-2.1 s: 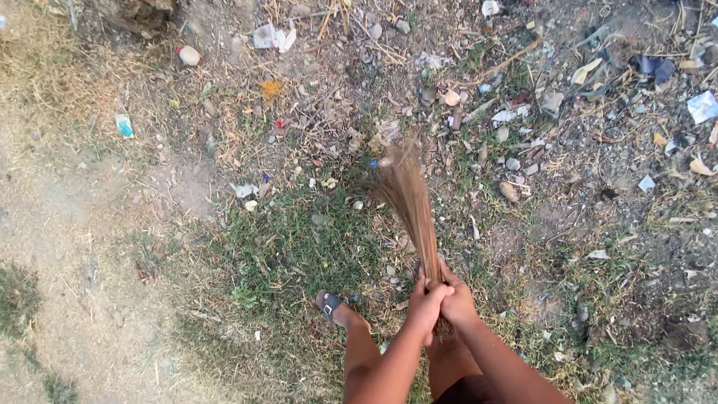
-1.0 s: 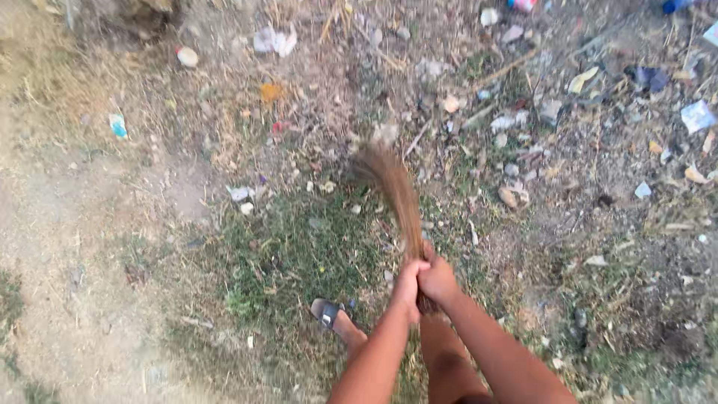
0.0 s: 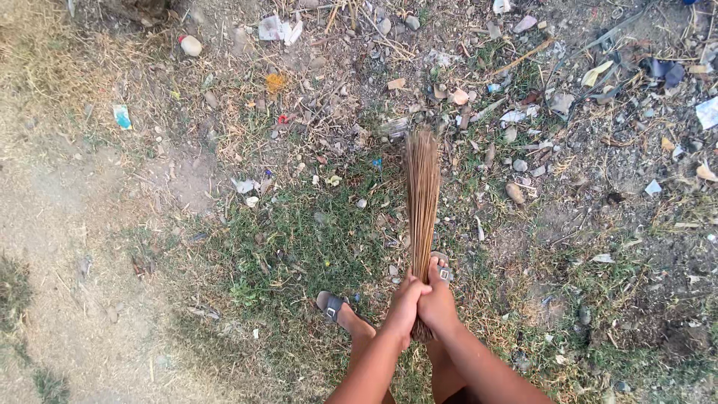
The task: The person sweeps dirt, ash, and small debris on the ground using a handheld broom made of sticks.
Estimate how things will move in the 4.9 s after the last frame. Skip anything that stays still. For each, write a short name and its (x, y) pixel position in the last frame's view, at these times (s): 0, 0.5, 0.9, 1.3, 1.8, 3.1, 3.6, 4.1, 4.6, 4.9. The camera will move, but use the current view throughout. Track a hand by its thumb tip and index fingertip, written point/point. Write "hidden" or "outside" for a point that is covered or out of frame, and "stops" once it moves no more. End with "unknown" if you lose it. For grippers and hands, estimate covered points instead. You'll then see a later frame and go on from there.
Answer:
stick broom: (422, 219) (402, 225) (413, 236) (377, 221) (377, 221) (196, 279) (220, 245) (225, 240) (193, 288) (218, 246)
left hand: (425, 288)/(423, 269) (422, 294)/(402, 271) (446, 321)/(417, 296) (407, 327)/(386, 303) (374, 344)/(364, 316) (211, 326)/(218, 313) (202, 337)/(211, 311) (191, 330)/(209, 301) (199, 335)/(212, 319) (207, 360)/(213, 327)
right hand: (416, 282)/(428, 261) (408, 284)/(409, 266) (425, 310)/(428, 283) (396, 321)/(406, 289) (364, 329)/(386, 297) (220, 323)/(232, 300) (210, 330)/(230, 303) (199, 323)/(226, 295) (207, 337)/(221, 308) (202, 349)/(219, 317)

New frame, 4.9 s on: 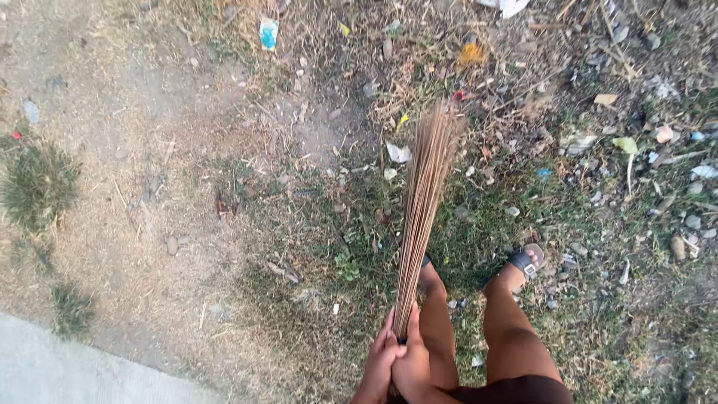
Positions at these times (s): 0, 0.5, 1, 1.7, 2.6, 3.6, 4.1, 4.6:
stick broom: (420, 224) (370, 224) (369, 236) (410, 233) (441, 173) (421, 213) (478, 198) (542, 166)
white paper scrap: (398, 153) (398, 153) (398, 153) (405, 154) (589, 55) stops
left hand: (400, 350)/(390, 311) (377, 300)/(372, 276) (396, 299)/(387, 286) (417, 304)/(408, 279) (450, 276)/(427, 242) (431, 316)/(411, 283) (464, 310)/(451, 274) (533, 240)/(501, 211)
right hand: (391, 335)/(414, 304) (372, 291)/(390, 263) (384, 297)/(388, 274) (408, 298)/(427, 272) (432, 263)/(451, 233) (419, 306)/(437, 275) (444, 301)/(464, 278) (505, 236)/(510, 218)

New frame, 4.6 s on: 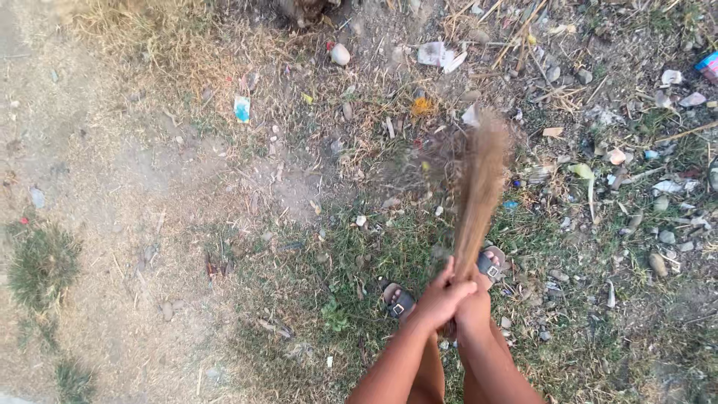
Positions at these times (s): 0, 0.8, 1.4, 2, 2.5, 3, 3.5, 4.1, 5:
stick broom: (476, 213) (556, 158) (479, 190) (450, 180) (312, 178) (355, 195) (416, 205) (496, 222) (518, 257)
left hand: (473, 287)/(448, 259) (487, 220)/(454, 217) (482, 266)/(457, 240) (436, 227)/(418, 208) (326, 239)/(317, 225) (349, 292)/(333, 262) (389, 311)/(383, 280) (442, 320)/(438, 280) (515, 332)/(496, 297)
right hand: (455, 283)/(458, 264) (509, 226)/(528, 208) (458, 262)/(462, 246) (423, 221)/(424, 213) (319, 243)/(335, 222) (353, 294)/(369, 270) (381, 301)/(401, 278) (433, 300)/(455, 282) (488, 323)/(496, 311)

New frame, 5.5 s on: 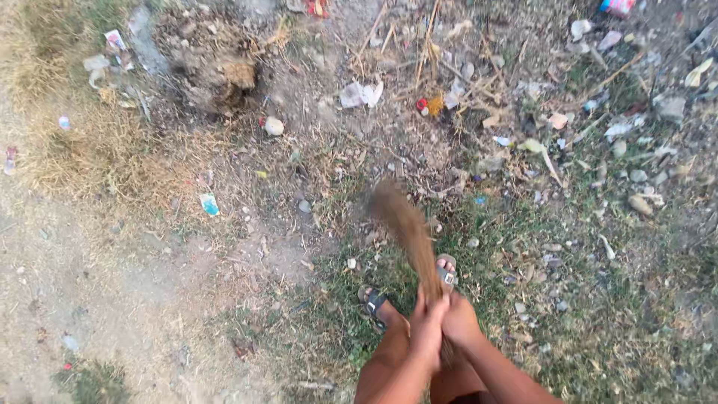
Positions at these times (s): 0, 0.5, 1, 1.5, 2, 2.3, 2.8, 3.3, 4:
stick broom: (418, 256) (421, 228) (405, 211) (395, 188) (372, 177) (201, 245) (245, 221) (208, 250) (199, 223)
blue and white sachet: (209, 204) (209, 204) (209, 204) (209, 204) (209, 204) (209, 204) (206, 196) (195, 168) (153, 133)
pink and clear plastic cup: (206, 178) (206, 178) (206, 178) (206, 178) (206, 178) (206, 178) (200, 183) (389, 152) (389, 152)
left hand: (445, 299)/(433, 281) (452, 295)/(428, 274) (441, 296)/(415, 277) (423, 279)/(401, 260) (349, 296)/(347, 261) (227, 306)/(222, 292) (197, 322)/(212, 291) (204, 318)/(210, 303) (154, 316)/(166, 291)
right hand: (432, 301)/(431, 287) (436, 295)/(443, 269) (425, 293)/(432, 267) (412, 280)/(420, 251) (341, 284)/(366, 256) (226, 307)/(235, 277) (205, 311)/(233, 290) (199, 304)/(216, 294) (154, 307)/(180, 284)

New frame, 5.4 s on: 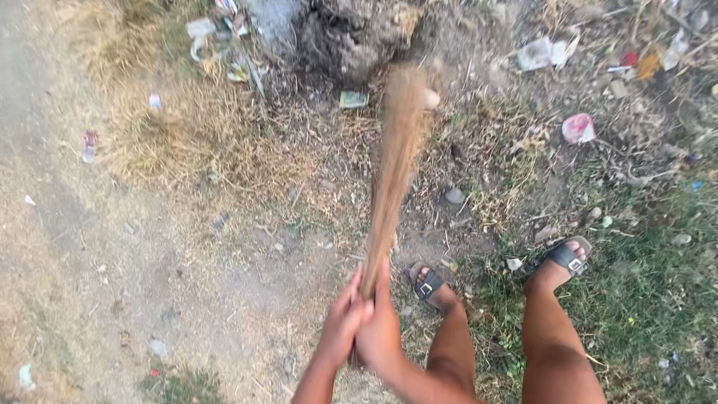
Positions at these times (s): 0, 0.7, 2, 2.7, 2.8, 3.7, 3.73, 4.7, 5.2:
stick broom: (389, 196) (425, 201) (572, 144) outside outside (658, 184) (658, 198) outside outside
blue and white sachet: (353, 100) hidden (578, 18) outside stops
crumpled white plastic wrapper: (545, 53) (545, 53) (545, 53) outside outside outside outside outside outside
left hand: (368, 306)/(358, 269) (379, 278)/(383, 246) (627, 216)/(567, 197) outside/(703, 121) outside outside/(711, 215) outside outside outside
right hand: (359, 299)/(388, 265) (363, 272)/(386, 244) (588, 214)/(576, 211) outside outside (696, 288)/(671, 257) (689, 286)/(666, 257) outside outside

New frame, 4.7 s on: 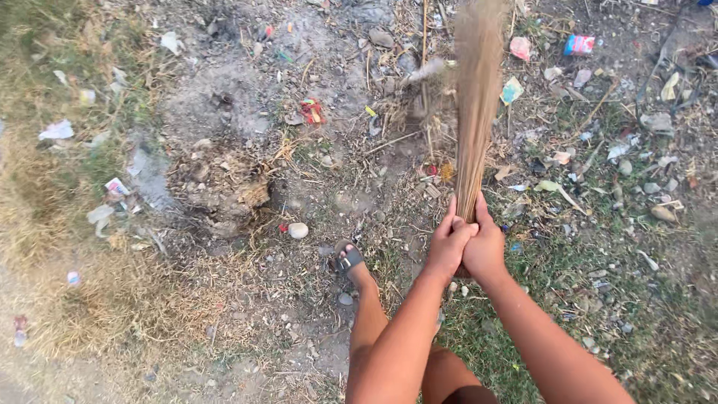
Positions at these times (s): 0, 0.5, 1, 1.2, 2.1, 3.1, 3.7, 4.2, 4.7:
stick broom: (473, 129) (419, 168) (319, 178) (394, 115) (449, 28) (379, 111) (416, 168) (486, 85) (504, 31)
crumpled white plastic wrapper: (426, 71) (469, 41) (469, 41) (469, 41) (469, 41) (469, 41) (469, 41) hidden hidden
red wrapper: (312, 111) (312, 111) (312, 111) (325, 99) (331, 34) (345, 53) (333, 51) stops
left hand: (473, 231)/(451, 204) (438, 223)/(422, 210) (355, 225)/(343, 214) (372, 206)/(368, 185) (465, 146)/(429, 120) (411, 136)/(391, 141) (481, 194)/(430, 195) (536, 173)/(486, 165) (503, 118)/(481, 123)
right hand: (459, 226)/(477, 201) (425, 227)/(437, 208) (339, 230)/(350, 210) (355, 199)/(382, 182) (447, 134)/(462, 103) (394, 152)/(398, 135) (456, 213)/(449, 195) (508, 176)/(515, 154) (483, 115)/(495, 95)

